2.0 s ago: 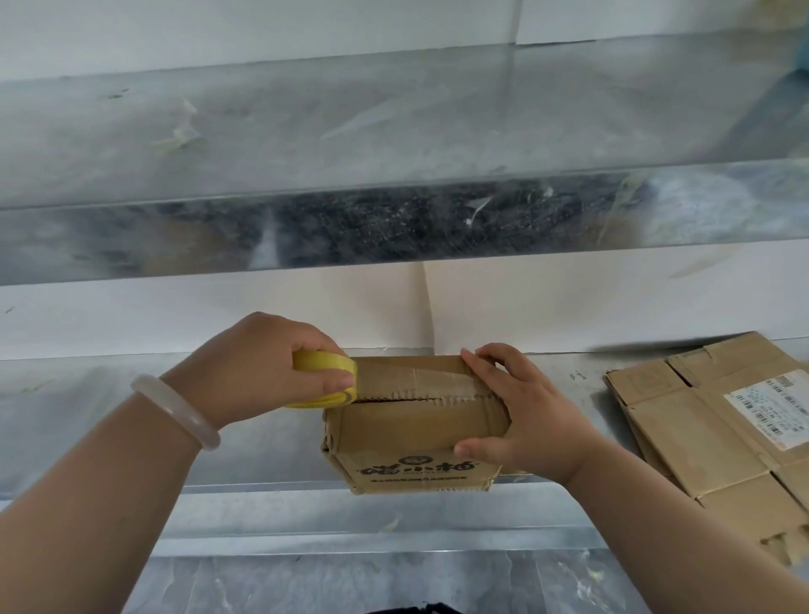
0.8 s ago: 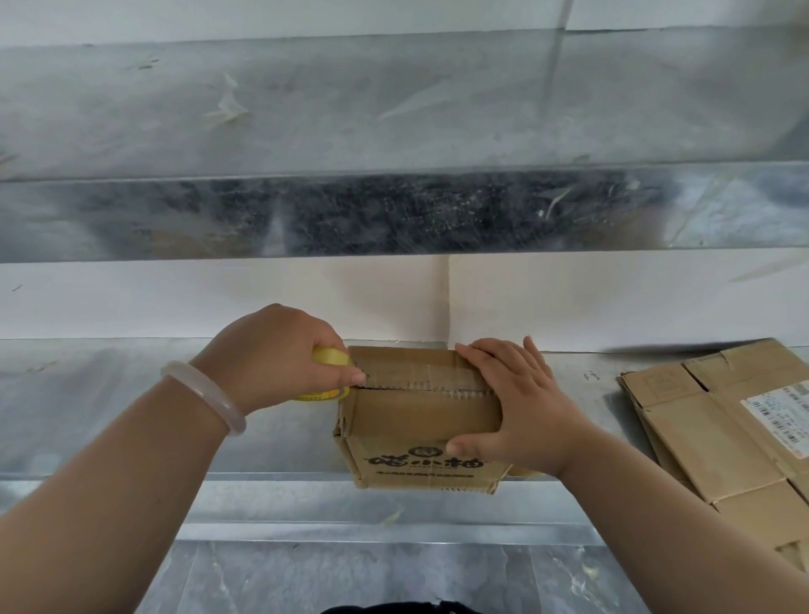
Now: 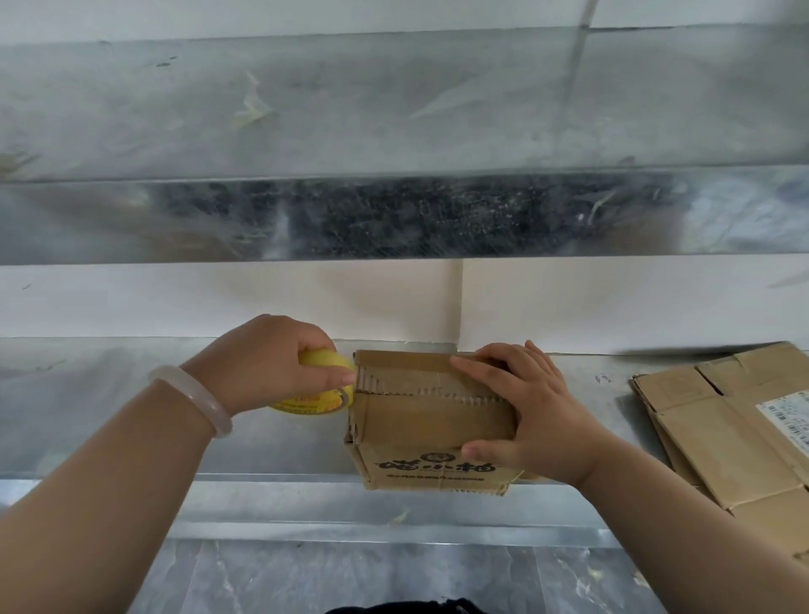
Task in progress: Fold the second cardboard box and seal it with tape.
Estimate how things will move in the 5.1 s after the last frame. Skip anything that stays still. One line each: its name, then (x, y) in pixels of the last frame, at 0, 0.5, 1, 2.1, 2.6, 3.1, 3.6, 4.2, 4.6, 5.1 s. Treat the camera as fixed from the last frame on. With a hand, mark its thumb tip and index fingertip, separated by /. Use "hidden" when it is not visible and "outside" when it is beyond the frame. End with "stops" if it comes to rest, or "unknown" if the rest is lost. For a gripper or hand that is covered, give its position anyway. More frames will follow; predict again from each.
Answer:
small brown cardboard box: (432, 419) (430, 420) (430, 419) (440, 417) (440, 417) (440, 417) (450, 417) stops
yellow tape roll: (315, 382) (304, 399) (307, 407) (312, 409) (308, 418) (318, 429) (321, 432) (316, 446) (305, 436) (300, 438)
green utility knife: hidden hidden hidden (537, 418) (537, 418) (537, 418) (552, 401) (602, 406) (314, 461) (319, 444)
left hand: (361, 378)/(337, 369) (351, 390)/(335, 380) (358, 391)/(344, 391) (341, 405)/(347, 378) (344, 422)/(343, 386) (344, 417)/(343, 406) (343, 413)/(346, 410) (337, 419)/(336, 415) (329, 419)/(334, 414) (328, 415)/(330, 412)
right hand: (460, 448)/(454, 352) (459, 447)/(444, 370) (451, 434)/(459, 386) (404, 444)/(428, 382) (405, 444)/(426, 378) (403, 446)/(425, 370) (555, 413)/(564, 397) (612, 433)/(602, 409) (324, 490)/(310, 425) (333, 515)/(337, 420)

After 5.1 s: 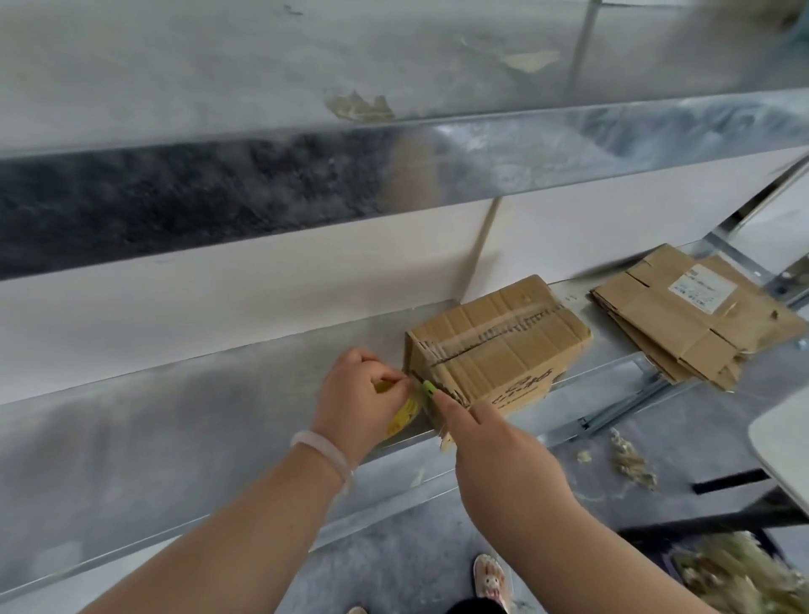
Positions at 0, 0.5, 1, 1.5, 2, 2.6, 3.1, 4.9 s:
small brown cardboard box: (496, 354) (496, 354) (496, 354) (496, 354) (523, 348) (516, 350) (509, 354) (548, 343)
yellow tape roll: (394, 405) (384, 423) (337, 373) (355, 401) (368, 407) stops
green utility knife: (436, 395) (431, 391) (489, 388) (597, 314) (626, 316) (678, 319) stops
left hand: (410, 377)/(406, 375) (399, 375)/(398, 383) (350, 368)/(348, 369) (395, 415)/(390, 422) (463, 335)/(426, 319) (456, 322)/(450, 335) (436, 323)/(458, 336) (475, 359)/(468, 339)
right hand: (472, 447)/(440, 371) (468, 439)/(426, 368) (504, 423)/(471, 387) (601, 337)/(579, 317) (563, 297)/(548, 284) (540, 297)/(538, 309) (539, 291)/(518, 318) (596, 363)/(589, 302)

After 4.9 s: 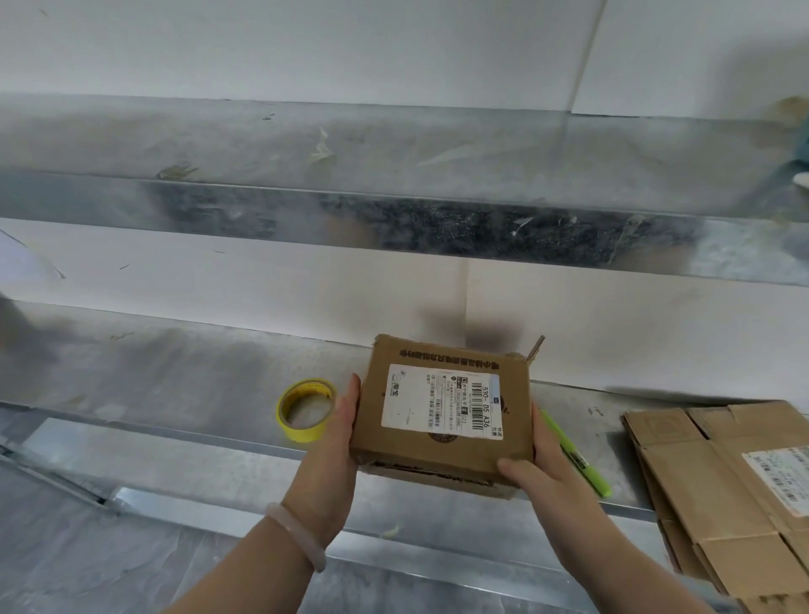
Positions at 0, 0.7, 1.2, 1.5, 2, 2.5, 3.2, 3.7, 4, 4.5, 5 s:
small brown cardboard box: (442, 413) (440, 417) (438, 380) (436, 372) stops
yellow tape roll: (308, 410) (308, 410) (308, 410) (308, 408) (335, 367) (347, 355) (347, 371) (326, 388) (320, 381) (337, 390) (359, 384)
left hand: (358, 392)/(369, 376) (356, 430)/(362, 411) (384, 425)/(399, 408) (308, 439)/(308, 402) (342, 393)/(341, 385) (366, 386)/(368, 377) (400, 391)/(382, 362) (354, 403)/(348, 390) (324, 378)/(319, 390) (365, 398)/(326, 404) (388, 393)/(345, 396)
right hand: (498, 462)/(503, 392) (476, 445)/(492, 377) (448, 428)/(439, 385) (448, 434)/(442, 375) (380, 375)/(389, 318) (381, 378)/(386, 376) (391, 377)/(390, 375) (408, 368)/(403, 376) (441, 361)/(435, 364) (499, 398)/(494, 404) (490, 405)/(498, 424)

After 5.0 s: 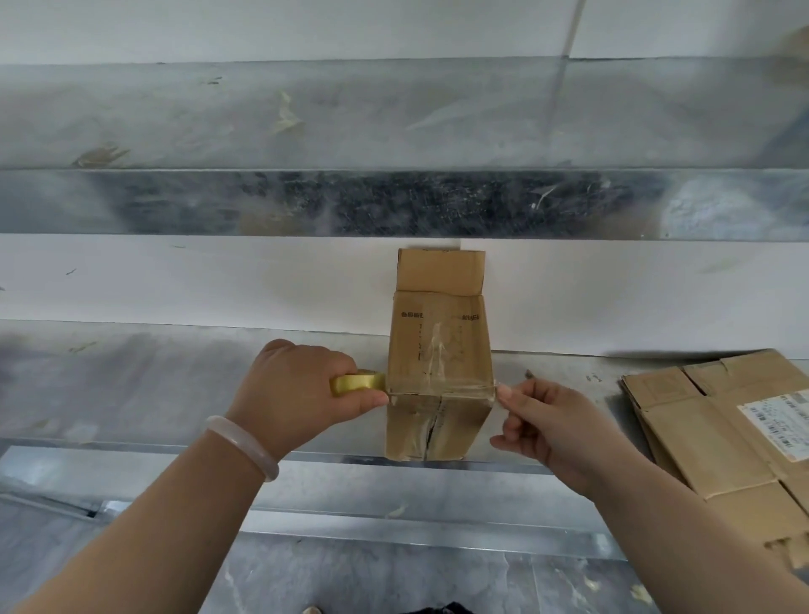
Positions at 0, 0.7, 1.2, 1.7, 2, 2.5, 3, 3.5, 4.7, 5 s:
yellow tape roll: (354, 384) (357, 380) (359, 379) (344, 375) (329, 372) (325, 379) (325, 380) (345, 398) (335, 411) (333, 410)
green utility knife: (563, 413) (563, 413) (563, 413) (563, 413) (563, 413) (563, 413) (563, 413) (563, 413) (360, 420) (369, 417)
left hand: (387, 391)/(340, 396) (389, 390)/(346, 396) (391, 391)/(349, 394) (372, 383)/(366, 369) (357, 393)/(374, 370) (351, 401)/(364, 364) (349, 401)/(359, 366) (371, 392)/(369, 404) (356, 402)/(357, 399) (357, 398)/(354, 397)
right hand: (496, 390)/(505, 409) (531, 355)/(521, 339) (478, 406)/(453, 368) (403, 392)/(391, 354) (405, 393)/(388, 353) (406, 389)/(392, 354) (404, 389)/(389, 354) (424, 399)/(411, 339) (370, 476)/(374, 403) (388, 478)/(384, 401)

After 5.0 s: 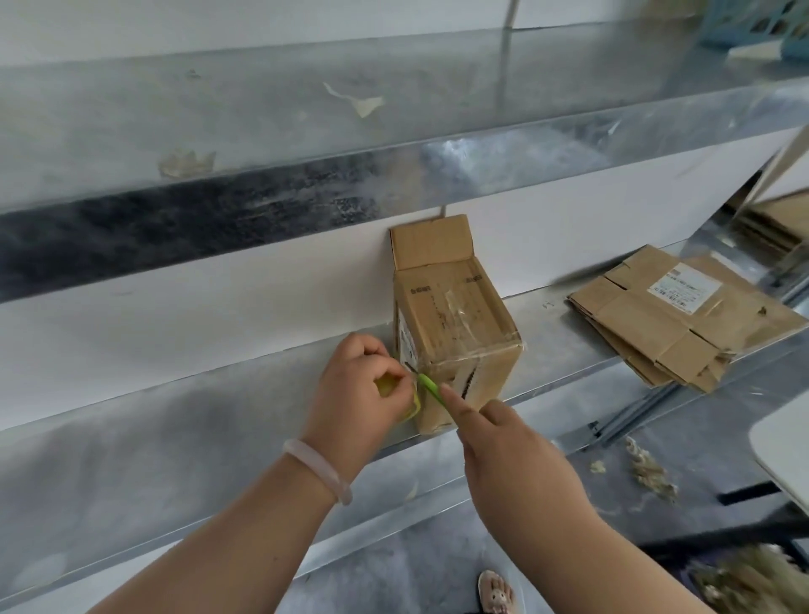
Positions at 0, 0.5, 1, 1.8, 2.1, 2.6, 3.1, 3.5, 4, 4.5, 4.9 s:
small brown cardboard box: (453, 332) (453, 332) (453, 332) (478, 313) (482, 316) (492, 315) (483, 319) (490, 317) (483, 323) (467, 320) (467, 320)
yellow tape roll: (397, 395) (359, 397) (331, 399) (348, 399) (348, 399) (348, 399) (348, 399) (348, 399) (348, 399) (340, 402) (383, 322)
green utility knife: (432, 387) (576, 321) (526, 331) (547, 340) stops
left hand: (409, 377)/(405, 377) (334, 372)/(334, 381) (362, 418)/(363, 419) (454, 338)/(439, 306) (469, 343)/(431, 316) (492, 356)/(471, 311) (537, 319)/(443, 270) (467, 316)/(414, 298) (401, 404)/(393, 386) (351, 419)/(348, 416) (401, 348)/(391, 335)
right hand: (471, 432)/(444, 367) (585, 361)/(583, 337) (545, 353)/(535, 329) (508, 328)/(482, 321) (529, 331)/(489, 323) (526, 353)/(504, 303) (521, 373)/(502, 315) (570, 375)/(546, 323) (507, 351)/(494, 306) (507, 342)/(496, 276) (413, 332)/(399, 304)

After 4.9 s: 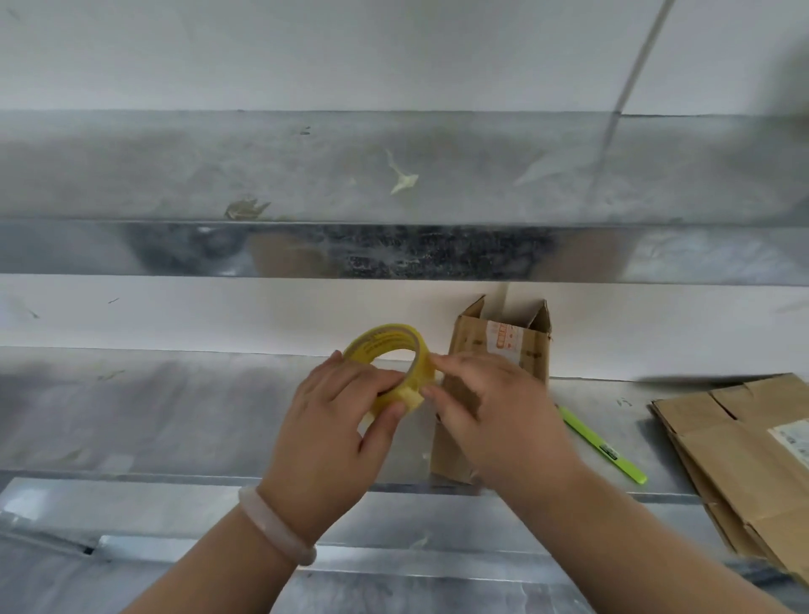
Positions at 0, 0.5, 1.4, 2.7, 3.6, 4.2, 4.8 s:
yellow tape roll: (388, 368) (398, 386) (396, 406) (415, 394) (412, 386) (413, 382) (409, 378)
left hand: (403, 397)/(403, 381) (433, 399)/(389, 406) (416, 404)/(384, 410) (444, 405)/(411, 400) (442, 399)/(409, 393) (442, 396)/(406, 390) (438, 392)/(418, 385)
right hand: (421, 386)/(421, 355) (468, 381)/(464, 393) (581, 421)/(570, 432) (568, 436)/(570, 414) (484, 424)/(492, 397) (488, 417)/(485, 392) (455, 397)/(458, 369)

